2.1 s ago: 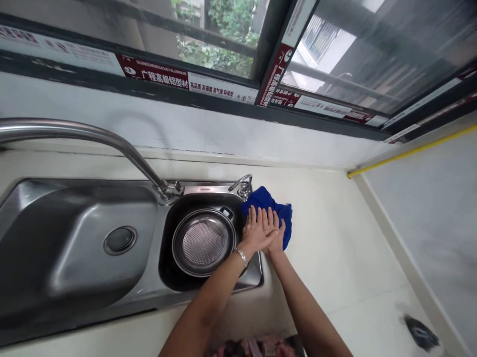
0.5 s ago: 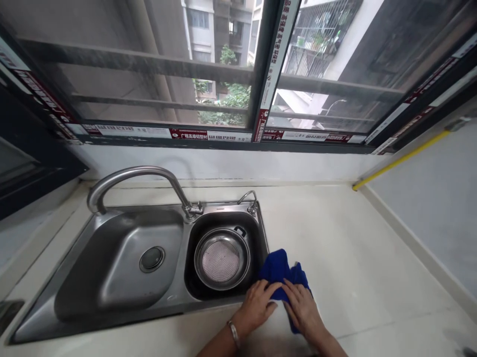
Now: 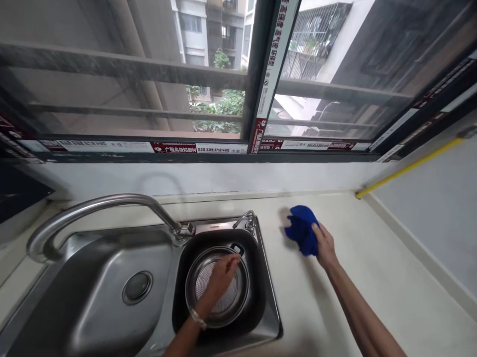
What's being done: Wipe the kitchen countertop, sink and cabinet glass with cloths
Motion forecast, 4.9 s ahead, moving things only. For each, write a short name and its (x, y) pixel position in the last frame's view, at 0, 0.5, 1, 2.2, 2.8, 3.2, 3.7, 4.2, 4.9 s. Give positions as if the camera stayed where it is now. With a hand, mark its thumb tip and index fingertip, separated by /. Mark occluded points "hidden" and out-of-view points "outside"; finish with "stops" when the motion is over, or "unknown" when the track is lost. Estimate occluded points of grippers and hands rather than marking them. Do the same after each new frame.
blue cloth: (303, 229) (253, 205) (250, 206) (244, 206) (244, 206) (231, 209) (205, 217) (232, 221) (217, 222)
left hand: (236, 261)/(240, 257) (232, 208)/(236, 205) (246, 209)/(248, 203) (251, 218)/(258, 210) (252, 218)/(257, 207) (242, 217)/(245, 209) (217, 221)/(218, 211) (242, 223)/(240, 218) (228, 225)/(229, 220)
right hand: (311, 224)/(306, 218) (255, 212)/(251, 208) (252, 211)/(250, 205) (288, 246)/(282, 244) (288, 247)/(282, 245) stops

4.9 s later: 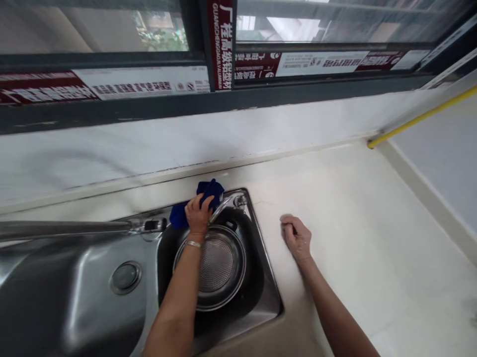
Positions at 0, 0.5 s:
blue cloth: (198, 202) (180, 213)
left hand: (212, 204)/(212, 197) (190, 211)/(186, 201)

